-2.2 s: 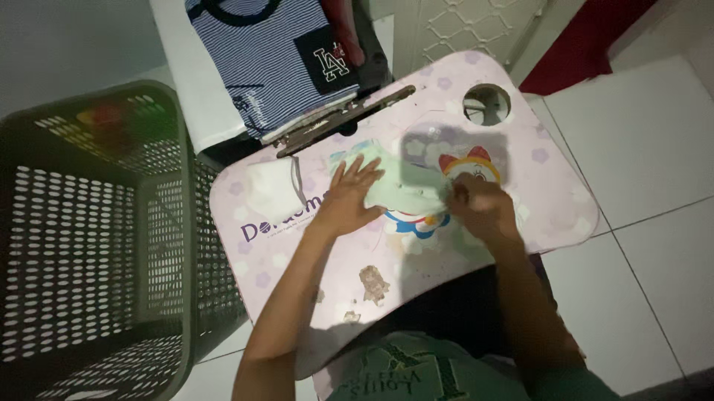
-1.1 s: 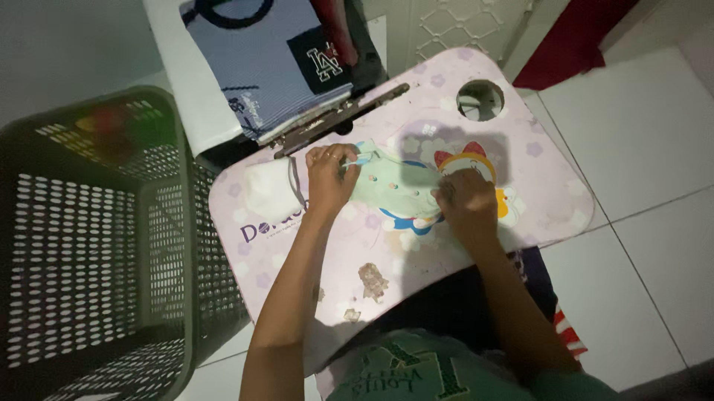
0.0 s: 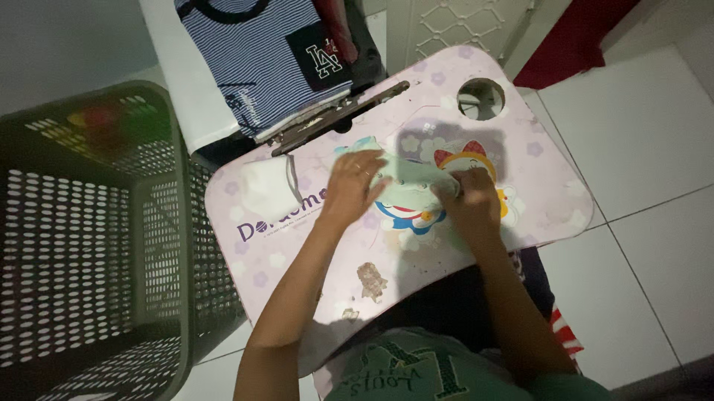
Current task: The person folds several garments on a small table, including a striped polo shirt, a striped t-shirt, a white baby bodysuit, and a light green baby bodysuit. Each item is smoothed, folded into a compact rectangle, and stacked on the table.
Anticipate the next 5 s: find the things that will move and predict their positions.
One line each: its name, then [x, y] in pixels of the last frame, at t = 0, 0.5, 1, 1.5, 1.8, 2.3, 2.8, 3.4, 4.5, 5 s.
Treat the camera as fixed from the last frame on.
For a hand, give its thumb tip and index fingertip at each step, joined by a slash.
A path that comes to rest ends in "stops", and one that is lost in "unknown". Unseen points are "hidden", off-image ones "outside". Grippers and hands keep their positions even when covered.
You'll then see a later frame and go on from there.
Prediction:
light green baby garment: [399, 183] [368, 176] [369, 197] [354, 205] [344, 210] [316, 221] [334, 219] [334, 219] [373, 177] [432, 119]
folded white baby garment: [269, 186] [269, 186] [269, 186] [269, 186] [269, 186] [268, 188] [281, 193] [351, 191] [370, 206] [402, 171]
left hand: [388, 179]/[383, 157] [408, 229]/[406, 175] [373, 212]/[377, 190] [362, 212]/[339, 184] [353, 209]/[328, 187] [265, 189]/[229, 182] [273, 202]/[256, 190] [349, 206]/[316, 181] [373, 212]/[340, 196] [402, 174]/[382, 153]
right hand: [439, 189]/[454, 178] [428, 194]/[435, 175] [405, 211]/[409, 197] [380, 207]/[393, 184] [374, 207]/[391, 185] [332, 205]/[337, 182] [291, 205]/[298, 173] [363, 196]/[381, 155] [384, 211]/[400, 194] [421, 173]/[429, 154]

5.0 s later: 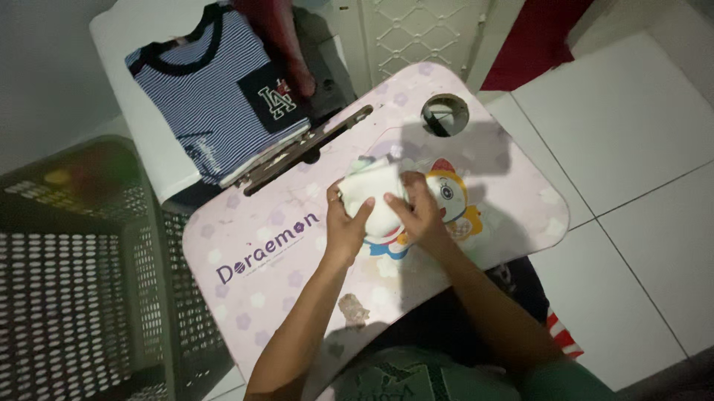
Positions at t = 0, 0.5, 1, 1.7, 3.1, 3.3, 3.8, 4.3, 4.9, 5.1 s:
light green baby garment: [361, 166] [397, 110] hidden hidden hidden hidden hidden hidden hidden hidden
folded white baby garment: [371, 197] [396, 155] [353, 119] [345, 124] [326, 143] stops
navy striped t-shirt with black pocket: [221, 96] [221, 96] [221, 96] [221, 96] [303, 252] [307, 257] [318, 260] [345, 238] [320, 263] [312, 276]
left hand: [372, 200]/[351, 181] [384, 161]/[367, 144] [347, 134]/[323, 122] [333, 151]/[315, 136] [258, 234]/[256, 213] [274, 231]/[249, 207] [281, 221]/[264, 202] [308, 189]/[303, 169] [180, 328]/[182, 301] [183, 310]/[186, 308]
right hand: [389, 199]/[394, 179] [409, 157]/[419, 126] [367, 122]/[372, 89] [346, 143]/[345, 110] [338, 299]/[327, 298] [326, 275]/[317, 264] [357, 222]/[364, 208] [394, 223]/[391, 198] [276, 345]/[258, 334] [308, 250]/[293, 222]

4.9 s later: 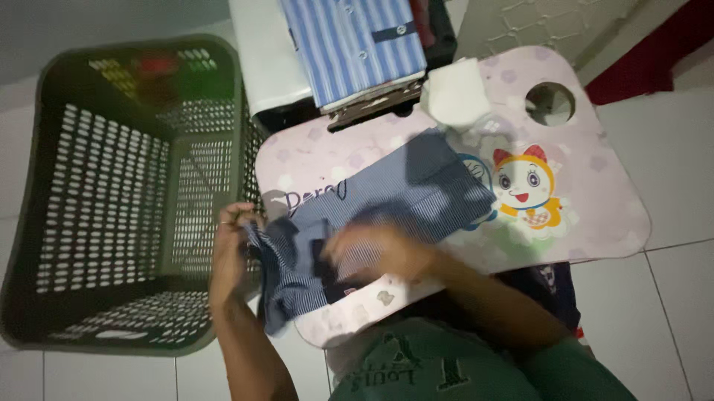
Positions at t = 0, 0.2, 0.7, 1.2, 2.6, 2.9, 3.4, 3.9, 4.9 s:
navy striped t-shirt with black pocket: [377, 214] [365, 224] [394, 226] [404, 241] [396, 222] [391, 222] [395, 222] [395, 221] [402, 217]
left hand: [244, 231]/[250, 207] [246, 216]/[248, 215] [316, 224]/[295, 201] [304, 256]/[314, 242] [324, 207]/[288, 171] [291, 197]/[252, 174] [308, 179]/[273, 148] [319, 187]/[287, 146] [428, 149]/[415, 133]
right hand: [344, 273]/[330, 258] [379, 197]/[372, 165] [452, 214]/[449, 187] [492, 202]/[483, 190] [393, 199]/[398, 147] [376, 202]/[377, 153] [311, 192]/[305, 146] [373, 218]/[369, 167] [487, 140]/[506, 128]

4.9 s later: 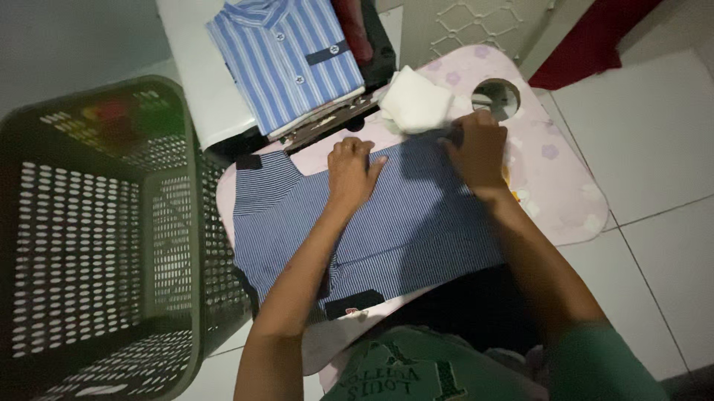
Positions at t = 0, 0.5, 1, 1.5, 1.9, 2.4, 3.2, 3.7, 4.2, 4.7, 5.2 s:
navy striped t-shirt with black pocket: [374, 228] [377, 216] [376, 214] [373, 215] [362, 214] [361, 230] [357, 219] stops
left hand: [385, 160]/[371, 146] [407, 144]/[400, 136] [389, 187]/[385, 155] [371, 234]/[365, 189] [314, 307]/[301, 263] [291, 350]/[305, 325] [311, 234]/[286, 198] [324, 279]/[287, 236] [309, 299]/[269, 259] [299, 375]/[301, 304] [282, 365]/[302, 302]
right hand: [442, 143]/[457, 128] [455, 129]/[469, 110] [428, 184]/[431, 150] [418, 227]/[422, 178] [444, 252]/[448, 233] [489, 285]/[487, 273] [409, 202]/[413, 157] [386, 248]/[390, 197] [422, 241]/[425, 191] [471, 253]/[461, 213] [457, 278]/[458, 223]

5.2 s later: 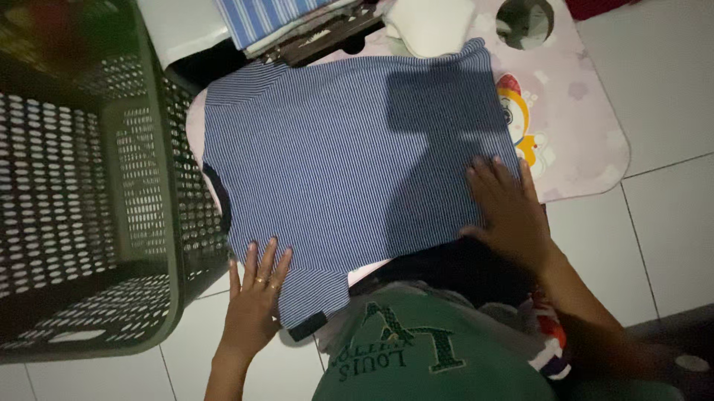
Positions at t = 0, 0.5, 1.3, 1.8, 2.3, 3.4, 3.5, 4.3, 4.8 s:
navy striped t-shirt with black pocket: [357, 165] [356, 163] [353, 148] [354, 143] stops
left hand: [269, 311]/[291, 249] [302, 299]/[306, 272] [230, 208]/[230, 209] [241, 213]/[220, 215] [377, 236]/[362, 183] [421, 168]/[412, 167] [420, 166]/[410, 165] [402, 180]/[380, 173] [387, 179]/[361, 180]
right hand: [460, 233]/[470, 174] [485, 222]/[468, 185] [501, 167]/[502, 154] [498, 148]/[509, 135] [407, 229]/[396, 172] [502, 188]/[512, 140] [503, 180]/[506, 150] [490, 167]/[513, 126] [487, 149]/[508, 125]

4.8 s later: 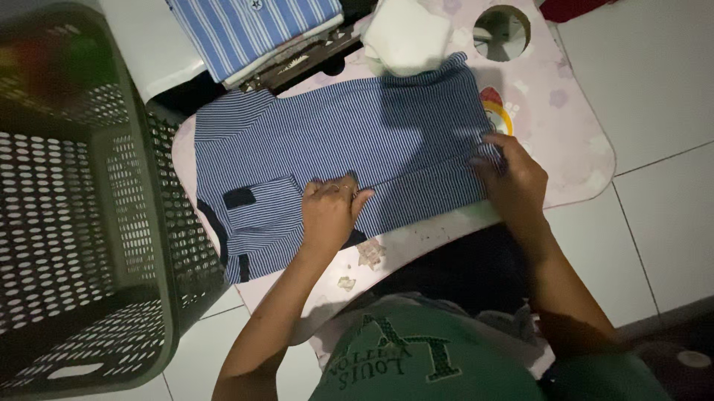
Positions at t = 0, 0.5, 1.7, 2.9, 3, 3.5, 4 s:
navy striped t-shirt with black pocket: [344, 160] [343, 161] [340, 170] [344, 173] [343, 172] [338, 166] [333, 171]
left hand: [374, 194]/[350, 196] [347, 197]/[332, 191] [234, 266]/[226, 264] [235, 275]/[209, 262] [233, 273]/[209, 260] [250, 259]/[226, 234] [282, 247]/[225, 222]
right hand: [471, 160]/[488, 136] [400, 232]/[392, 179] [259, 215]/[253, 180] [267, 273]/[234, 228] [268, 273]/[235, 227] [277, 282]/[245, 234] [299, 267]/[282, 207]

